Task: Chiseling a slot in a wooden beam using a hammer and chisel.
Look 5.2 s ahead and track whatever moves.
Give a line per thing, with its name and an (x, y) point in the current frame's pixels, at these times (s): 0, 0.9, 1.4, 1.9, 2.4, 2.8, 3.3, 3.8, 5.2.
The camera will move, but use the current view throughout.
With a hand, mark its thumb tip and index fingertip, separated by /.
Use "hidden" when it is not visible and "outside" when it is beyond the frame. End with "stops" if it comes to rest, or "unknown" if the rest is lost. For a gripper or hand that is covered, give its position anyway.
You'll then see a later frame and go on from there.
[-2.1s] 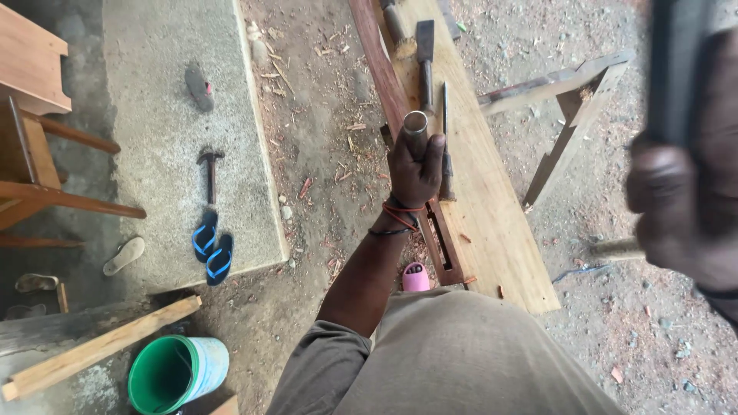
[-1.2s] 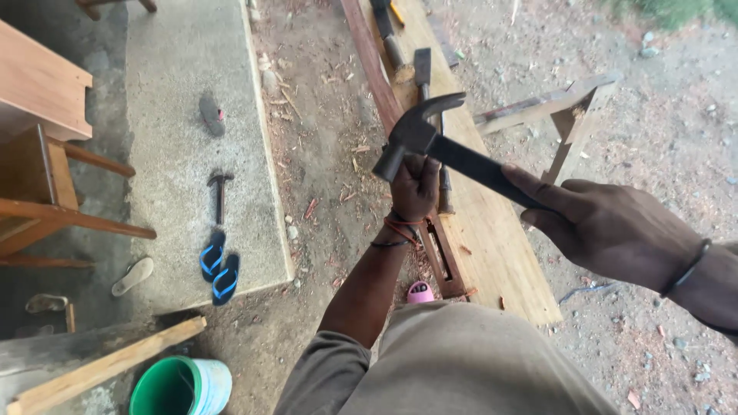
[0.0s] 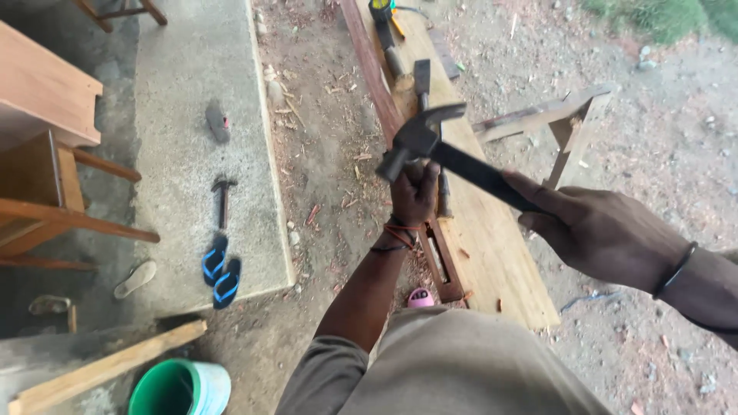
black-handled claw hammer: (470, 171) (487, 104) (475, 162) (519, 237) (515, 248) (518, 245) (518, 244) (518, 244) (525, 132)
chisel with metal-ringed handle: (414, 174) (409, 165) (409, 169) (438, 205) (388, 140) (388, 129) (387, 128) (387, 128) (429, 170)
left hand: (434, 163)/(423, 177) (431, 158)/(421, 165) (428, 152)/(423, 169) (456, 190)/(443, 197) (375, 126)/(397, 147) (380, 123)/(404, 140) (381, 123)/(403, 139) (382, 125)/(402, 140) (449, 162)/(440, 161)
right hand: (528, 225)/(505, 174) (526, 198)/(535, 130) (513, 224)/(503, 176) (537, 283)/(542, 253) (528, 291)/(534, 259) (530, 290)/(535, 258) (529, 288)/(535, 257) (529, 288)/(535, 256) (544, 217)/(547, 159)

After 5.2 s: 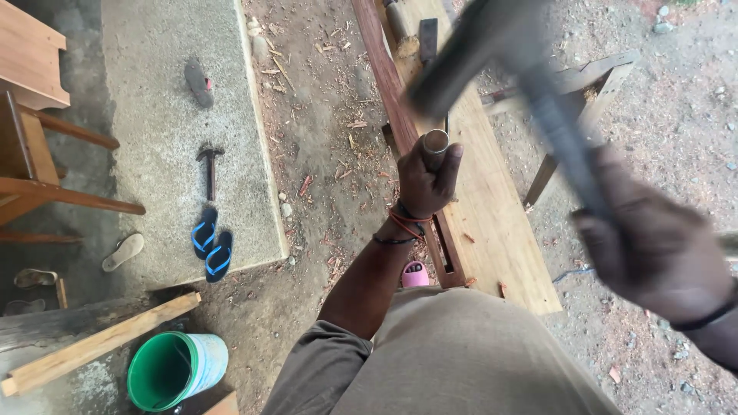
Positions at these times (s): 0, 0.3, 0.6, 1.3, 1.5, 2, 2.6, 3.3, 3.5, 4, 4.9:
black-handled claw hammer: (556, 124) (518, 158) (643, 72) (486, 175) (505, 150) (498, 161) (503, 157) (497, 173) (514, 163) (547, 182) (510, 231)
chisel with metal-ringed handle: (434, 156) (429, 156) (427, 146) (431, 157) (430, 155) (432, 149) (431, 151) (428, 162) (428, 149) (431, 166) (400, 114)
left hand: (457, 148)/(447, 146) (454, 143)/(443, 157) (450, 140)/(442, 144) (453, 157)/(444, 159) (454, 145)/(444, 149) (454, 149)/(441, 155) (452, 146)/(441, 151) (453, 148)/(448, 143) (451, 143)/(435, 169) (455, 151)/(437, 176) (387, 97)/(407, 123)
right hand: (567, 225)/(580, 160) (568, 242)/(563, 177) (624, 206)/(653, 134) (543, 238)/(530, 200) (551, 233)/(549, 168) (544, 244)/(535, 179) (547, 247)/(542, 187) (539, 246)/(539, 188) (536, 239)/(547, 178) (538, 238)/(554, 204) (513, 273)/(529, 245)

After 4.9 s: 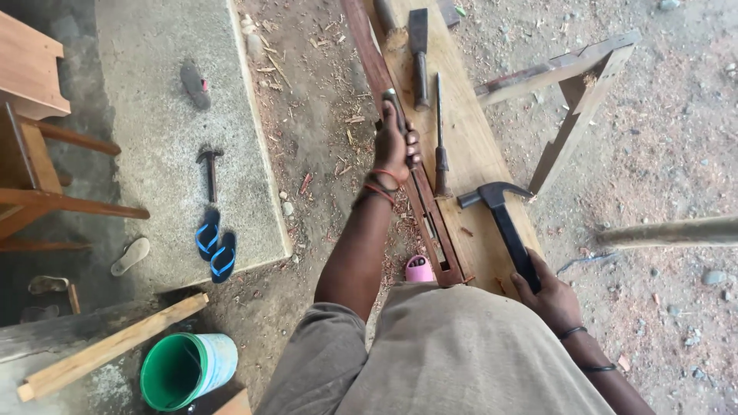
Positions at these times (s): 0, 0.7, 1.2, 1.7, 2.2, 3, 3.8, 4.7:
black-handled claw hammer: (511, 234) (511, 237) (511, 238) (515, 237) (535, 214) (503, 168) (643, 81) (478, 179)
chisel with metal-ringed handle: (397, 119) (381, 125) (380, 124) (410, 115) (411, 135) (418, 159) (410, 156) (410, 165)
left hand: (383, 102)/(403, 128) (372, 126)/(395, 129) (374, 124)/(395, 129) (429, 122)/(430, 121) (434, 129)/(422, 126) (444, 150)/(434, 168) (435, 145)/(423, 151) (434, 158)/(425, 158)
right hand: (514, 278)/(530, 249) (514, 278)/(530, 251) (515, 281)/(530, 253) (518, 280)/(534, 253) (539, 255)/(548, 240) (543, 234)/(551, 187) (612, 192)/(630, 123) (516, 237)/(524, 185)

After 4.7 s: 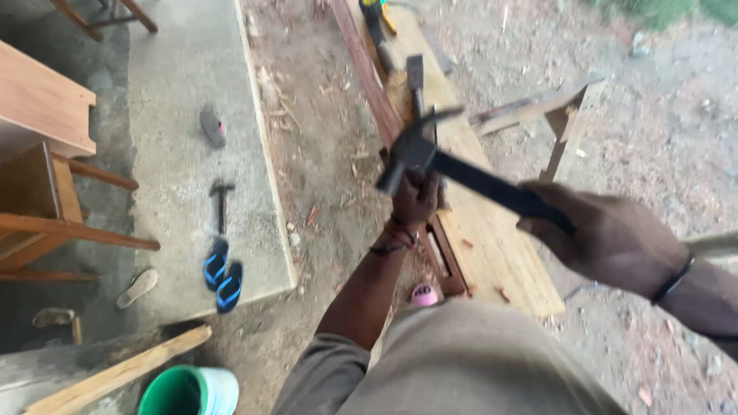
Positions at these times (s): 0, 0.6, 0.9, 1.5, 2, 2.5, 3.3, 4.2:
black-handled claw hammer: (479, 181) (480, 171) (546, 115) (484, 180) (539, 216) (518, 243) stops
chisel with metal-ringed handle: (415, 179) (419, 170) (417, 173) (419, 174) (443, 209) (381, 123) (375, 116) (388, 111)
left hand: (437, 170)/(429, 172) (440, 170)/(433, 179) (441, 164)/(431, 171) (443, 166)/(438, 176) (459, 187)/(443, 208) (372, 111)/(392, 127) (367, 118)/(387, 125) (391, 118)/(402, 125)
right hand: (518, 233)/(522, 185) (528, 230)/(529, 183) (563, 208)/(565, 155) (525, 232)/(529, 195) (544, 256)/(559, 238) (528, 284)/(543, 263) stops

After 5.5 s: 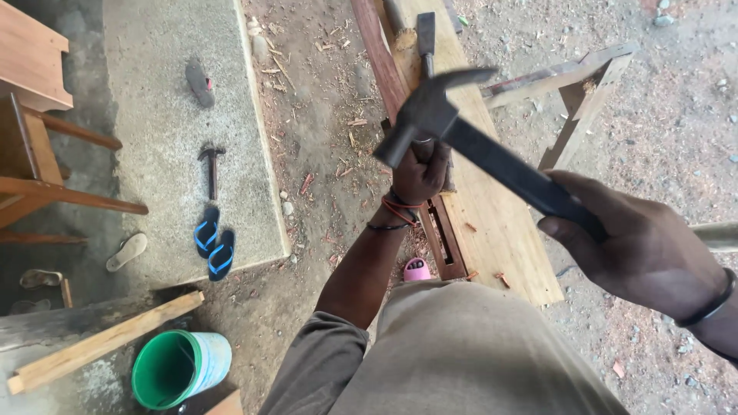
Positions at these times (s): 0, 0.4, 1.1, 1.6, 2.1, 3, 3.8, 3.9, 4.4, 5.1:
black-handled claw hammer: (502, 165) (509, 168) (493, 184) (495, 187) (523, 167) (537, 231) (529, 237) (529, 237) (531, 239) (537, 238)
chisel with metal-ringed handle: (423, 152) (433, 154) (428, 170) (433, 170) (434, 163) (409, 106) (402, 104) (404, 103) (403, 103) (417, 113)
left hand: (447, 147)/(440, 144) (456, 152)/(446, 146) (450, 162)/(443, 146) (453, 166)/(447, 154) (456, 164)/(451, 167) (409, 104)/(423, 121) (398, 108)/(415, 120) (400, 107)/(416, 119) (402, 104)/(416, 120) (429, 109)/(437, 109)
right hand: (544, 238)/(548, 181) (557, 231)/(573, 174) (534, 244)/(541, 189) (533, 251)/(539, 194) (554, 242)/(563, 198) (539, 273)/(558, 252) (535, 279)/(551, 259) (535, 280)/(551, 259) (535, 281)/(552, 259) (540, 277)/(557, 255)

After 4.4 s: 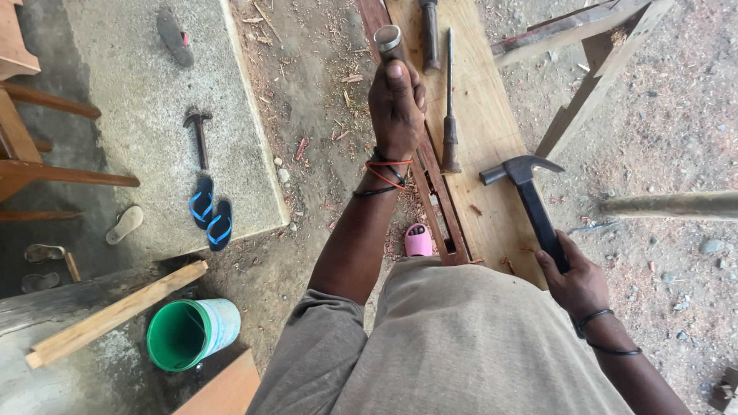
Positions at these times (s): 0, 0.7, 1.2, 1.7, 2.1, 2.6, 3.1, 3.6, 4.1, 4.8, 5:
black-handled claw hammer: (536, 211) (543, 209) (542, 204) (583, 146) (622, 122) (653, 102) (513, 153) (491, 160) (490, 151) (498, 153) (626, 64)
chisel with metal-ringed handle: (395, 63) (412, 79) (405, 82) (413, 89) (425, 113) (425, 116) (424, 124) (418, 136) (418, 132) (419, 131) (422, 127)
left hand: (394, 67)/(411, 83) (426, 74)/(436, 72) (424, 65)/(414, 83) (439, 84)/(429, 84) (454, 105)/(440, 94) (452, 110)/(441, 103) (448, 118)/(436, 121) (445, 129)/(431, 120) (442, 127)/(431, 121) (443, 132)/(433, 126) (450, 126)/(435, 132)
right hand: (538, 255)/(557, 232) (544, 251)/(563, 228) (546, 247)/(563, 227) (589, 217)/(609, 178) (620, 221)/(682, 145) (579, 222)/(616, 144) (554, 240)/(565, 153) (543, 241)/(539, 168) (551, 232)/(537, 179) (552, 241)/(548, 170) (625, 212)/(691, 136)

